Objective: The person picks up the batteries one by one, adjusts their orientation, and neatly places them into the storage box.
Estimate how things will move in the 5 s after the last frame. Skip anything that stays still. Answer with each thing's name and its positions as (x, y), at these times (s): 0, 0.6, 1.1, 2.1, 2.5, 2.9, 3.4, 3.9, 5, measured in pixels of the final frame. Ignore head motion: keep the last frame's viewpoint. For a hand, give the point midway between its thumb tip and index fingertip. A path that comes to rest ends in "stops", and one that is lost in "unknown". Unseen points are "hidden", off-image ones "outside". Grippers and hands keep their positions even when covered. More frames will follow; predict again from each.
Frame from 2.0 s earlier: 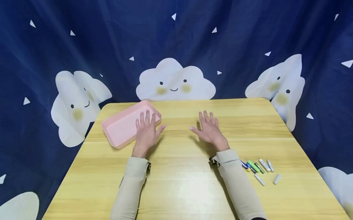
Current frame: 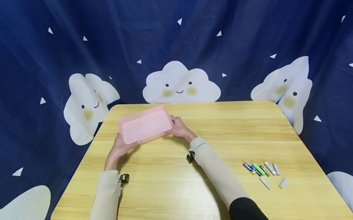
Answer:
pink plastic storage box: (146, 125) (153, 125) (163, 126) (178, 126) (183, 127) (188, 126) (188, 126) (188, 127) (190, 129)
left hand: (131, 136) (135, 135) (148, 133) (162, 132) (167, 132) (170, 133) (168, 129) (167, 128) unknown
right hand: (166, 125) (170, 128) (179, 130) (194, 132) (200, 133) (204, 133) (206, 133) (206, 132) (208, 136)

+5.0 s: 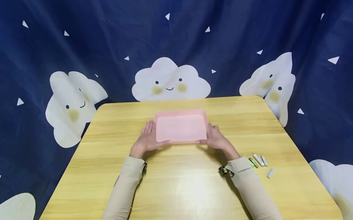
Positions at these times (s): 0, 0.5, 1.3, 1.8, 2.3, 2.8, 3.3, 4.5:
slim pale blue battery: (264, 161) (264, 161) (264, 161) (264, 161) (264, 161) (263, 161) (265, 160) (259, 146)
right hand: (199, 133) (208, 132) (252, 145) (259, 156) (262, 159) (260, 162) (263, 161) (259, 148)

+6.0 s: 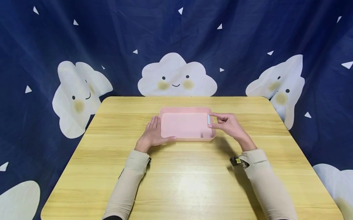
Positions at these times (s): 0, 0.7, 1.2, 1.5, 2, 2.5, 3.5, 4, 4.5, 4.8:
slim pale blue battery: (208, 119) (187, 118) (176, 120) (172, 121) (168, 123) (166, 123) (163, 123) stops
right hand: (208, 120) (186, 118) (175, 120) (170, 121) (166, 124) (165, 126) (161, 125) (166, 122) (182, 119) (196, 120)

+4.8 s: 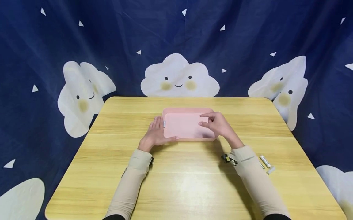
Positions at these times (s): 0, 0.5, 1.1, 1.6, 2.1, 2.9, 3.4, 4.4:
white labeled battery: (265, 161) (265, 161) (265, 161) (265, 161) (265, 161) (265, 161) (265, 159) (264, 154)
right hand: (199, 120) (230, 126) (266, 139) (273, 154) (273, 163) (267, 159) (264, 159) (263, 156)

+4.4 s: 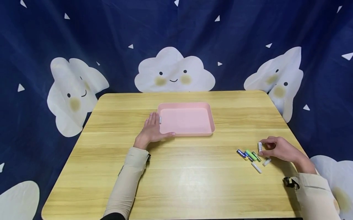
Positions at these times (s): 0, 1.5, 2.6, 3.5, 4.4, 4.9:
white labeled battery: (260, 147) (225, 119) (185, 112) (168, 116) (165, 119) (163, 119)
right hand: (259, 149) (225, 120) (185, 113) (166, 117) (163, 124) (160, 121)

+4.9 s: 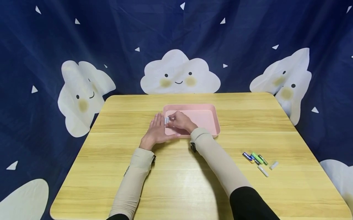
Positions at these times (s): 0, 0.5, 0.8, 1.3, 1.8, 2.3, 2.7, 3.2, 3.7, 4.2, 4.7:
right hand: (165, 122) (165, 122) (168, 119) (179, 115) (201, 116) (236, 124) (252, 137) (259, 157) (262, 161) (263, 157) (262, 152)

